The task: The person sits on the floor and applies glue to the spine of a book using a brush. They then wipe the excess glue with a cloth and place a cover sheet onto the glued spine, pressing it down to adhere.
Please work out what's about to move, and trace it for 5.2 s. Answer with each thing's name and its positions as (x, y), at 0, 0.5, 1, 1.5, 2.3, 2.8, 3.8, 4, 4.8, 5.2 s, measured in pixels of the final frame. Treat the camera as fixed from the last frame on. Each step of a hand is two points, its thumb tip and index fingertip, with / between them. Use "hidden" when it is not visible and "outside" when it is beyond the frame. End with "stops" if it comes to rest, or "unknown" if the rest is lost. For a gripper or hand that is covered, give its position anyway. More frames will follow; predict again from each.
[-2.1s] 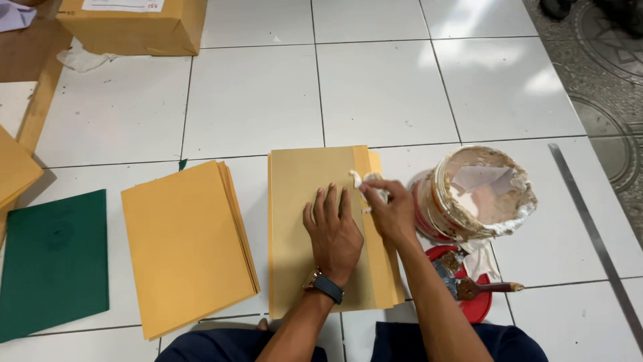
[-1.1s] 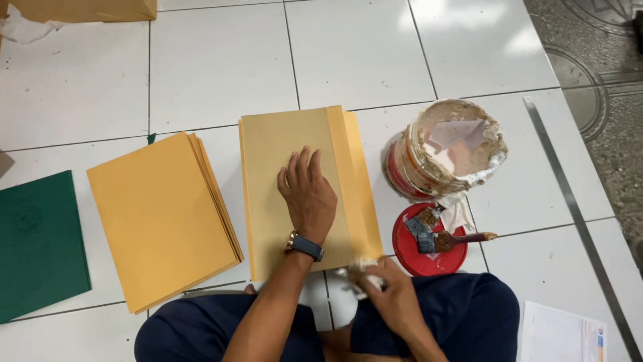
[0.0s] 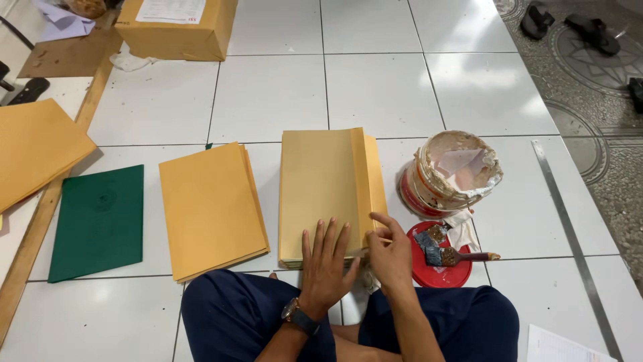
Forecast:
white wiping cloth: (368, 280) (368, 280) (368, 280) (368, 280) (368, 280) (359, 281) (341, 195) (320, 162) (349, 205) (314, 149)
book with yellow cover: (323, 195) (311, 176) (279, 184) (309, 224) (303, 214) (306, 210) stops
left hand: (357, 258)/(348, 225) (299, 198)/(311, 173) (252, 164)/(270, 138) (283, 162)/(288, 153) (325, 183)/(321, 167) (326, 188)/(336, 175) (326, 190)/(307, 167) stops
right hand: (370, 234)/(370, 214) (380, 259)/(375, 257) (414, 238)/(405, 233) (361, 251)/(356, 236) (341, 252)/(344, 251) (371, 293)/(364, 283) (344, 202)/(350, 198) (327, 170)/(331, 166) (356, 214)/(357, 212) (323, 154)/(322, 154)

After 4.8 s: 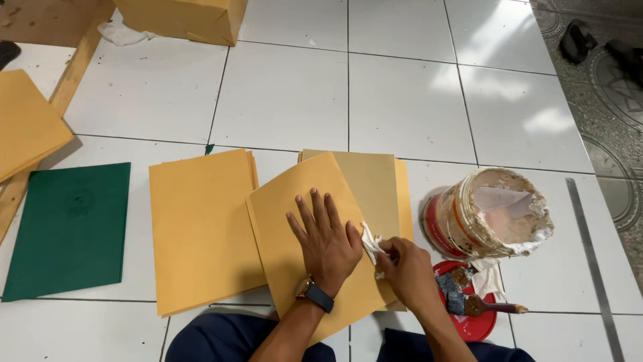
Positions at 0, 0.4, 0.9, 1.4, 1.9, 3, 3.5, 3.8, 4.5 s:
white wiping cloth: (372, 244) (336, 172) (369, 235) (336, 168) (355, 205) (395, 295) (363, 355) stops
book with yellow cover: (318, 246) (318, 246) (318, 246) (318, 246) (318, 246) (318, 246) (319, 247) (322, 246) (337, 291)
left hand: (348, 223)/(327, 195) (351, 223)/(330, 194) (353, 221)/(329, 191) (354, 225)/(331, 192) (354, 222)/(330, 191) (350, 225)/(329, 194) (291, 225)/(266, 206) (276, 245)/(250, 238) (285, 299)/(279, 291)
right hand: (379, 254)/(379, 252) (345, 178)/(344, 178) (373, 241)/(378, 245) (343, 172)/(339, 180) (361, 211)/(363, 216) (403, 307)/(408, 305) (373, 347)/(370, 336) (342, 323)/(341, 331) (364, 360)/(358, 345)

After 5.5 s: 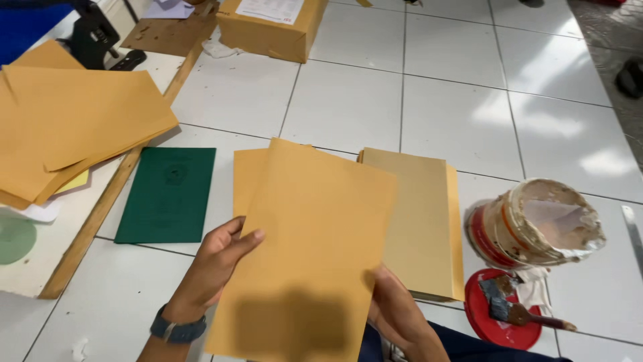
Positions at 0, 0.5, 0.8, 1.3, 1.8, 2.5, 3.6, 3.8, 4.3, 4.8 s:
book with yellow cover: (301, 256) (276, 198) (275, 208) (280, 207) stops
glue brush with brown handle: (527, 317) (527, 317) (527, 317) (527, 317) (527, 317) (507, 313) (544, 320) (535, 320) (521, 318) (525, 307)
left hand: (262, 232)/(272, 224) (242, 199)/(232, 194) (239, 225)/(231, 212) (367, 229)/(372, 208) (446, 278)/(431, 246) (429, 297)/(440, 251) (436, 254)/(434, 228) (439, 253)/(436, 226) (436, 249)/(435, 224) (419, 243)/(425, 225)
right hand: (360, 266)/(339, 253) (310, 209)/(316, 201) (306, 229)/(319, 213) (421, 345)/(414, 334) (595, 347)/(588, 346) (558, 323)/(548, 335) (564, 308)/(555, 323) (557, 310)/(547, 324) (528, 309)/(532, 322) (569, 305)/(545, 306)

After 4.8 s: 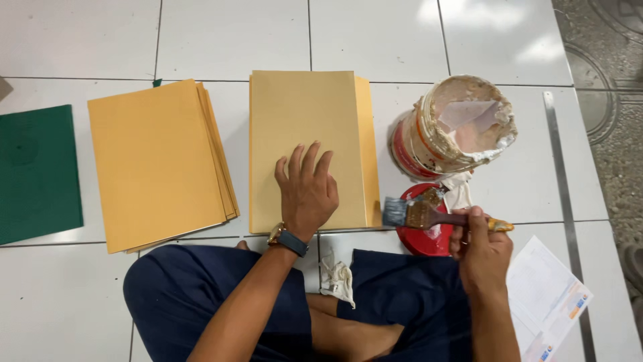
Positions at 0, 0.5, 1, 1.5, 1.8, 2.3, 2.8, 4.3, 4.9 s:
glue brush with brown handle: (440, 217) (412, 205) (400, 193) (412, 161) (415, 149) (393, 134) (394, 102) (365, 87) (386, 207)
right hand: (476, 209)/(455, 214) (440, 188)/(424, 201) (422, 172)/(407, 199) (432, 148)/(420, 176) (433, 132)/(422, 162) (412, 111)/(397, 139) (408, 79)/(401, 106) (362, 91)/(361, 84) (394, 194)/(387, 204)

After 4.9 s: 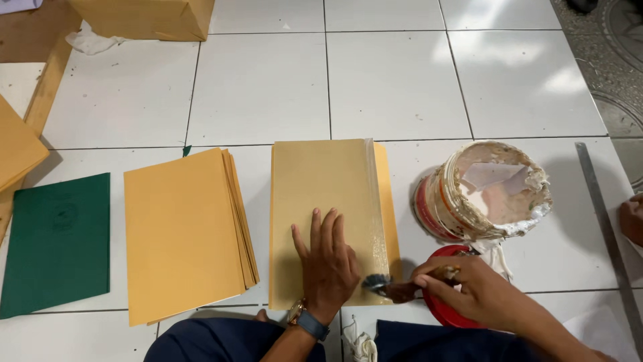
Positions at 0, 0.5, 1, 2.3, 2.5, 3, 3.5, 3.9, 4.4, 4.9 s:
glue brush with brown handle: (410, 286) (390, 157) (388, 185) (457, 244) (431, 206) (406, 158) (422, 230) (437, 314) (492, 287) (494, 292)
left hand: (344, 247)/(342, 217) (343, 246)/(337, 214) (341, 246)/(337, 214) (344, 244)/(339, 218) (345, 245)/(340, 216) (347, 245)/(341, 214) (346, 246)/(340, 216) (347, 247)/(340, 219) (347, 248)/(342, 218) (348, 251)/(360, 230)
right hand: (419, 279)/(412, 286) (393, 146)/(392, 147) (400, 193)/(394, 187) (493, 245)/(470, 242) (459, 211)/(436, 212) (428, 163)/(412, 160) (450, 229)/(429, 227) (469, 305)/(454, 326) (512, 270)/(502, 282) (446, 282)/(443, 277)

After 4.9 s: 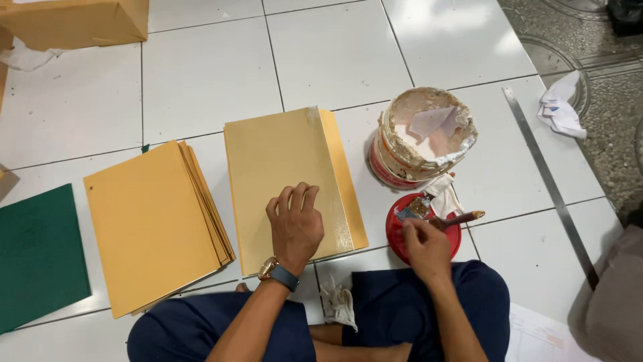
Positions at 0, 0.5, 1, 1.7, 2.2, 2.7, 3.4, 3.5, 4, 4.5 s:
white wiping cloth: (339, 304) (339, 304) (339, 304) (339, 304) (331, 298) (333, 176) (333, 176) (335, 183) (332, 173) (350, 232)
left hand: (308, 211)/(316, 189) (308, 210)/(317, 188) (314, 183)/(312, 183) (326, 181)/(322, 195) stops
right hand: (402, 224)/(400, 221) (361, 201)/(362, 197) (338, 193)/(341, 191) (339, 209)/(335, 204) (336, 305)/(331, 306) (337, 173)/(336, 169) (331, 173)/(340, 166) (331, 180)/(340, 174) (331, 168)/(339, 163) (345, 235)/(353, 228)

